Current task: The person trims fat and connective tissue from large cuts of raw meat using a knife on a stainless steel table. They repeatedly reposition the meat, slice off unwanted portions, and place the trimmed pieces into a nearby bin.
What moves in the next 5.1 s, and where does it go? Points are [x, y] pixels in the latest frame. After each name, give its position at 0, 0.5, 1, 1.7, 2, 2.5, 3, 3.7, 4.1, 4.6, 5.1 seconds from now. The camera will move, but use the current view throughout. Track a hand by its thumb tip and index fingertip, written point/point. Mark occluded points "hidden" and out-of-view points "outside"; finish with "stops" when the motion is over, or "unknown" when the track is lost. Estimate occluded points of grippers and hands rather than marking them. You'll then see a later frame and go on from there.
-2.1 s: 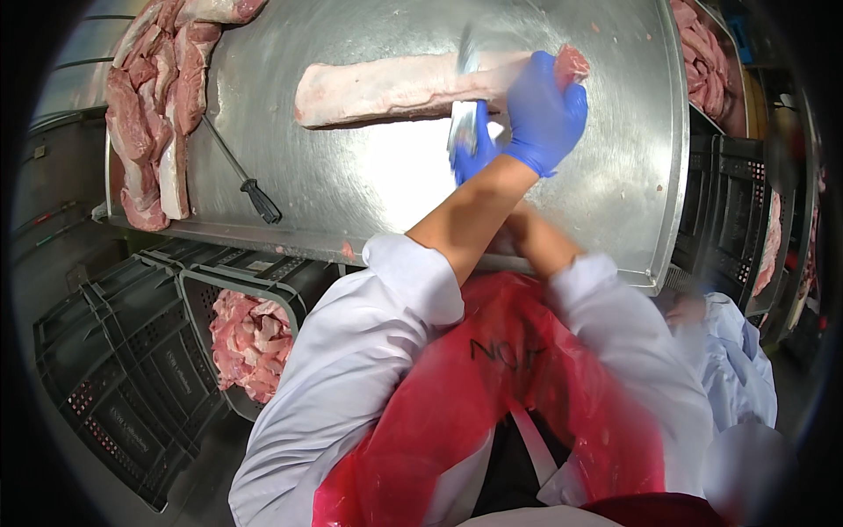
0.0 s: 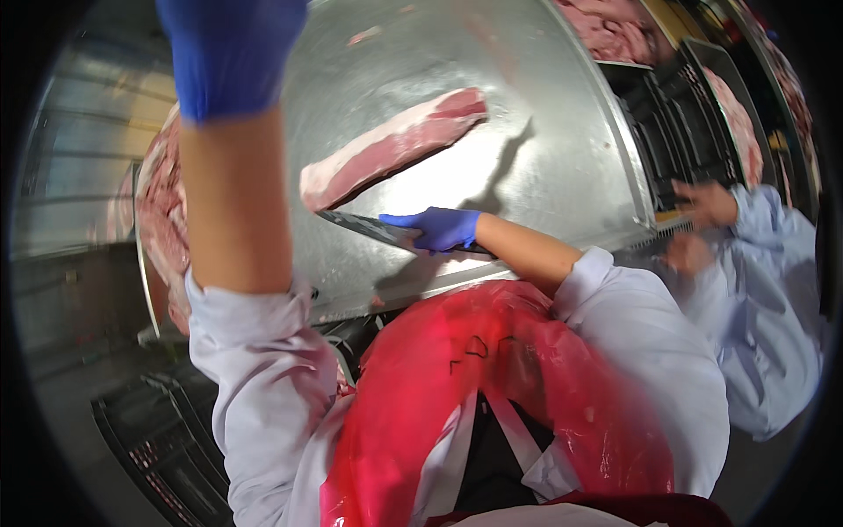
black-handled butcher knife: [402, 237] [521, 205] [457, 187] [592, 115] [492, 86] [559, 107] [597, 191] [577, 184] [554, 137] [502, 98] [494, 160]
large pork loin: [393, 145] [393, 145] [393, 145] [393, 145] [393, 145] [393, 145] [393, 145] [406, 143] [413, 141] [443, 145] [437, 146]
long strip of pork fat: hidden [496, 141] [510, 134] [506, 134] [490, 146] [504, 148] [552, 98] hidden hidden hidden hidden
small meat trimming: hidden hidden [455, 205] [247, 365] hidden hidden hidden hidden hidden hidden hidden
left hand: outside [428, 213]/[411, 198] [451, 224]/[443, 215] [253, 373]/[248, 364] [279, 404]/[258, 405] [459, 185]/[449, 166] [549, 87]/[550, 87] [416, 162]/[392, 129] [495, 108]/[483, 104] [479, 99]/[464, 99] [478, 95]/[464, 96]
right hand: [417, 249]/[384, 221] [541, 229]/[524, 196] [483, 200]/[453, 182] [579, 121]/[594, 97] [491, 99]/[499, 69] [551, 111]/[569, 88] [589, 192]/[612, 176] [572, 194]/[578, 174] [547, 142]/[555, 130] [499, 108]/[512, 82] [487, 155]/[496, 121]

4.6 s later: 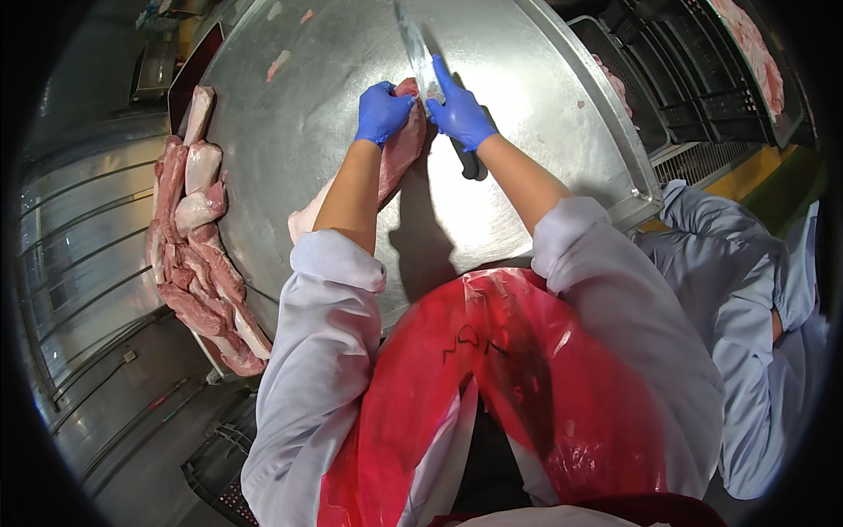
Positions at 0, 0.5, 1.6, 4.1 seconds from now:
black-handled butcher knife: [432, 90] [444, 169] [396, 197] [300, 266]
large pork loin: [389, 165] [383, 168] [343, 193] [343, 193]
long strip of fat and membrane: hidden hidden [394, 115] [215, 204]
left hand: [410, 98]/[396, 101] [406, 96]/[393, 100] [369, 78]/[376, 81] [39, 237]/[41, 223]
right hand: [431, 105]/[439, 64] [434, 167]/[434, 121] [397, 200]/[387, 156] [296, 273]/[280, 238]

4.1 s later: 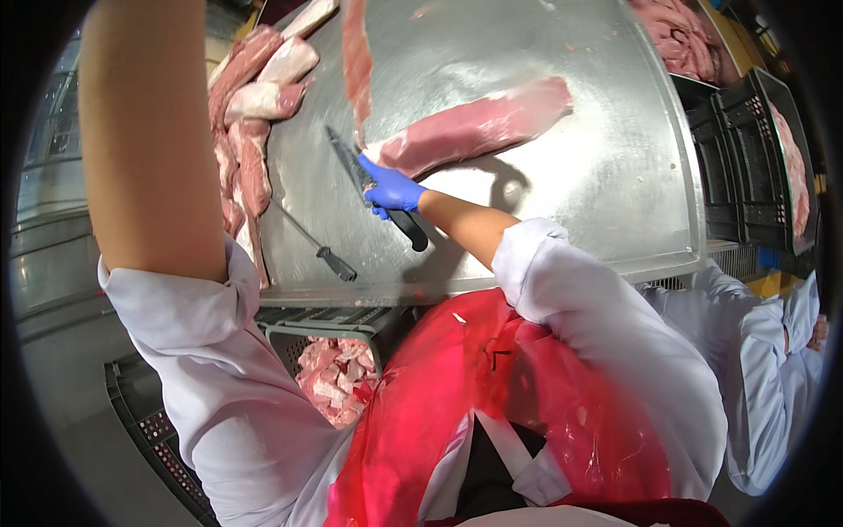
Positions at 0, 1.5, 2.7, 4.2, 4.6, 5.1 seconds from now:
black-handled butcher knife: [371, 191] [561, 226] hidden [513, 159] [578, 209] [510, 194]
large pork loin: [468, 129] [468, 129] [484, 121] [537, 118] [534, 125] [527, 125]
long strip of fat and membrane: [357, 63] [602, 155] [730, 101] hidden hidden hidden
right hand: [367, 194]/[363, 154] [583, 238]/[556, 207] unknown

